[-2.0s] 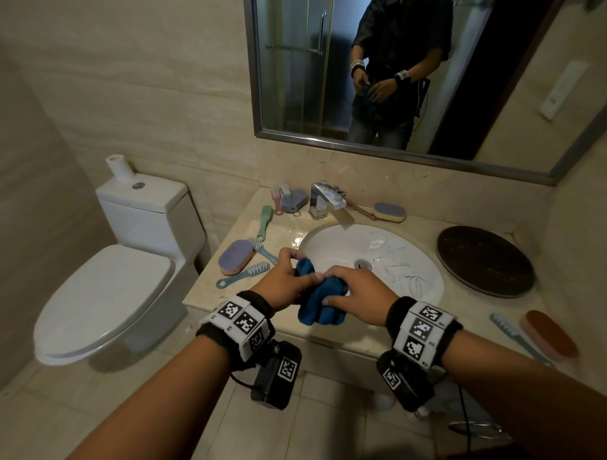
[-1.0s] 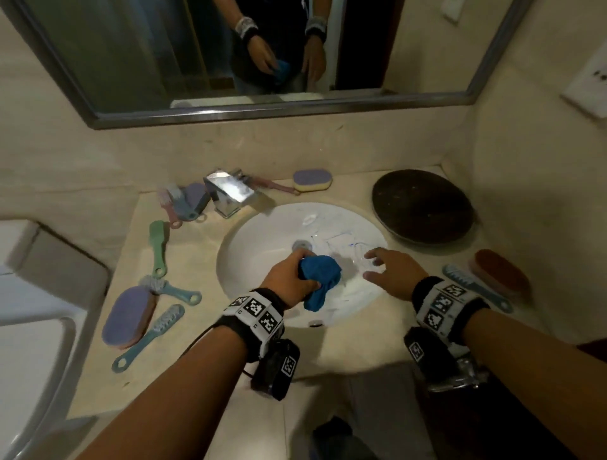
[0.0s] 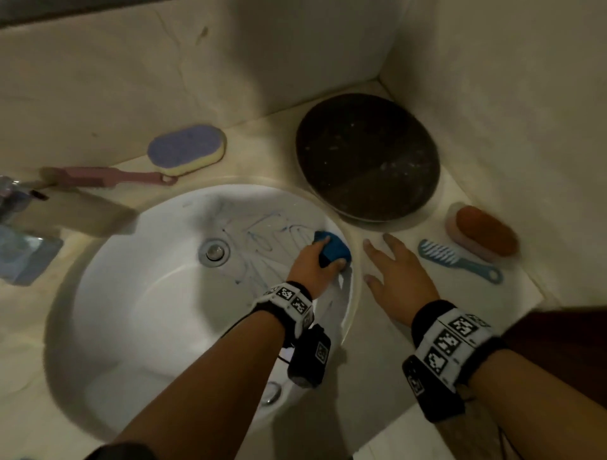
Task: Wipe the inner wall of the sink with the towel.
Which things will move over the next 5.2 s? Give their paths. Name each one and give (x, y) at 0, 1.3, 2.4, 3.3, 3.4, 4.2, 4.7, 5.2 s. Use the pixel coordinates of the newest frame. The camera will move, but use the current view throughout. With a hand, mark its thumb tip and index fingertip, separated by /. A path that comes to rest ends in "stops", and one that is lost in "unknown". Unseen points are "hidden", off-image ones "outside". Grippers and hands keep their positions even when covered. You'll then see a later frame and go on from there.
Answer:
blue towel: (334, 250) (337, 274) (337, 255) (327, 312) (337, 288) (336, 268) (329, 242) (337, 264)
left hand: (345, 258)/(330, 240) (343, 279)/(333, 257) (341, 245)/(333, 234) (326, 317)/(332, 300) (336, 286)/(341, 273) (333, 268)/(336, 257) (331, 241)/(329, 231) (346, 257)/(342, 250)

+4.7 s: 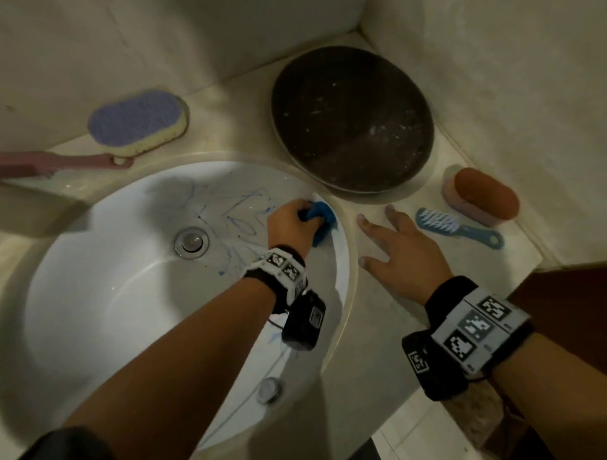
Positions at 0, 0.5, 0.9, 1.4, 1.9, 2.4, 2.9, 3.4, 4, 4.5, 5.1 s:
blue towel: (320, 219) (330, 243) (323, 248) (326, 238) (217, 184) (158, 202) (142, 197) (121, 221) (167, 206) (212, 188) (239, 193)
left hand: (321, 219)/(318, 208) (340, 234)/(335, 227) (328, 249)/(324, 232) (326, 233)/(324, 219) (218, 183)/(205, 177) (154, 199)/(146, 201) (141, 196)/(131, 200) (120, 218)/(111, 222) (166, 207)/(158, 208) (215, 189)/(209, 185) (235, 192)/(229, 187)
right hand: (359, 255)/(359, 209) (359, 256)/(358, 210) (359, 256)/(358, 209) (357, 260)/(356, 211) (245, 142)/(217, 107) (237, 149)/(210, 120) stops

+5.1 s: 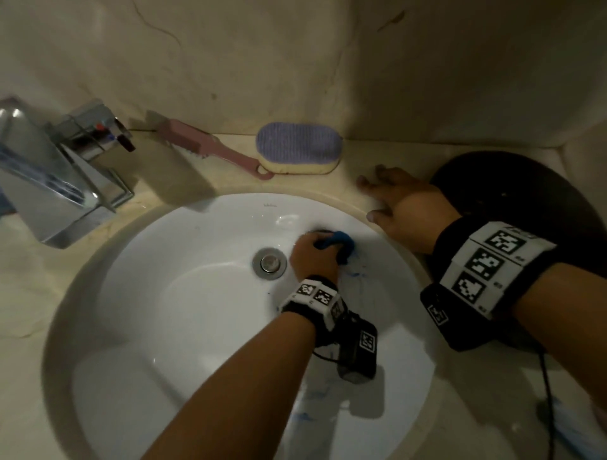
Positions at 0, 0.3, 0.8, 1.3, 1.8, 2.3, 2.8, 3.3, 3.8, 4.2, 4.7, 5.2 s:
blue towel: (339, 245) (256, 227) (209, 239) (303, 231) (342, 246) (382, 288) (271, 234) (304, 241) (374, 296) (383, 325) (383, 320) (376, 306)
left hand: (336, 242)/(332, 234) (256, 221)/(249, 221) (206, 232)/(195, 235) (302, 227)/(297, 222) (346, 245)/(340, 238) (379, 289)/(382, 278) (264, 228)/(256, 227) (301, 233)/(293, 230) (378, 313)/(373, 283) (385, 331)/(387, 309) (380, 320)/(386, 304) (374, 305)/(377, 290)
right hand: (367, 210)/(356, 172) (366, 211)/(356, 170) (368, 212)/(356, 173) (374, 219)/(358, 174) (393, 228)/(363, 184) (393, 230)/(363, 184) (396, 228)/(361, 184) (393, 230)/(362, 183) (408, 244)/(400, 187) (424, 269)/(438, 231) (418, 279)/(427, 230) (419, 279)/(426, 229)

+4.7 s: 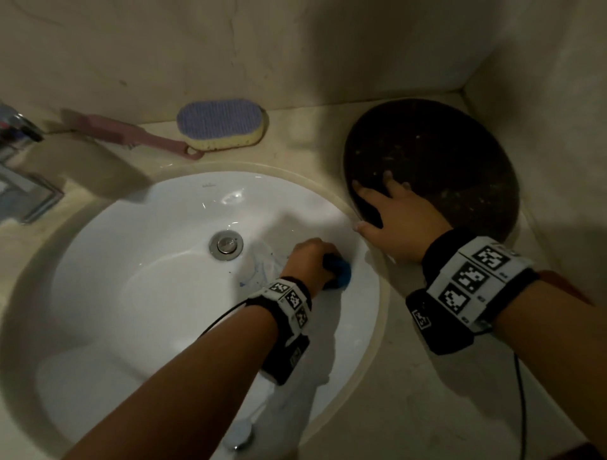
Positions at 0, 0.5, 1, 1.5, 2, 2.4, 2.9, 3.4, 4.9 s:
blue towel: (338, 271) (329, 260) (328, 286) (270, 250) (281, 250) (286, 258) (278, 257) (287, 286) (315, 373)
left hand: (335, 272)/(338, 257) (327, 260)/(329, 246) (324, 287)/(329, 273) (268, 247)/(266, 228) (279, 257)/(286, 243) (286, 268)/(295, 250) (273, 268)/(289, 253) (279, 297)/(298, 281) (321, 382)/(336, 357)
right hand: (353, 222)/(355, 179) (355, 223)/(354, 178) (351, 219)/(355, 178) (322, 205)/(306, 161) (334, 209)/(303, 163) (331, 208)/(303, 163) (328, 210)/(303, 164) (366, 257)/(348, 230) (389, 308)/(405, 259)

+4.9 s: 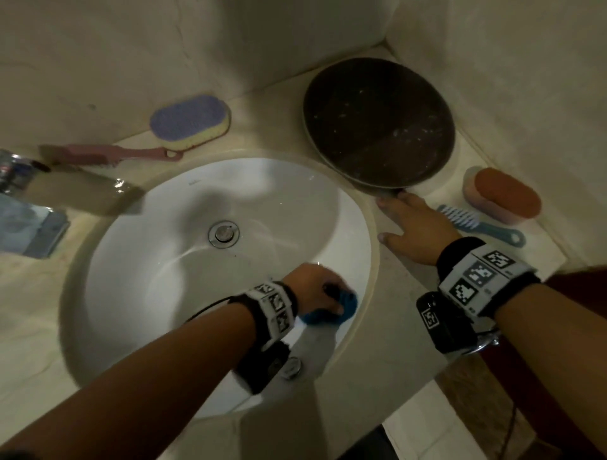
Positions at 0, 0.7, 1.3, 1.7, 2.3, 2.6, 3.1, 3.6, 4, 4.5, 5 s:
blue towel: (336, 304) (281, 260) (278, 259) (255, 264) (222, 247) (220, 247) (215, 247) (235, 251) (224, 255) (208, 264) (225, 258)
left hand: (343, 308)/(349, 288) (274, 259)/(280, 235) (261, 248)/(241, 206) (213, 220)/(214, 224) (245, 266)/(196, 214) (209, 250)/(212, 250) (157, 277)/(172, 271) (203, 259)/(187, 251) (176, 254)/(175, 256) (125, 237)/(111, 229) (194, 251)/(172, 253)
right hand: (378, 234)/(379, 193) (370, 237)/(363, 214) (296, 218)/(297, 223) (278, 252)/(230, 220) (215, 192)/(200, 191) (211, 230)/(199, 186) (232, 158)/(243, 161) (219, 152)/(214, 164) (251, 186)/(223, 173) (219, 268)/(204, 240) (198, 240)/(185, 238)

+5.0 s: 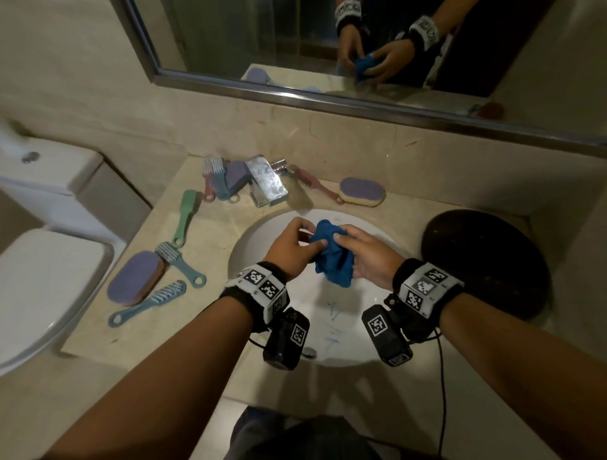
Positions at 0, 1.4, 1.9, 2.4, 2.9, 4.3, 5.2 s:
blue towel: (333, 252) (272, 320) (305, 340) (283, 297) (299, 317) (305, 336) (331, 348)
left hand: (325, 241)/(318, 235) (267, 355)/(224, 289) stops
right hand: (330, 237)/(326, 234) (274, 321)/(262, 309) (306, 337)/(297, 335) (287, 294)/(280, 291) (301, 317)/(290, 313) (307, 331)/(296, 332) (323, 351)/(316, 342)

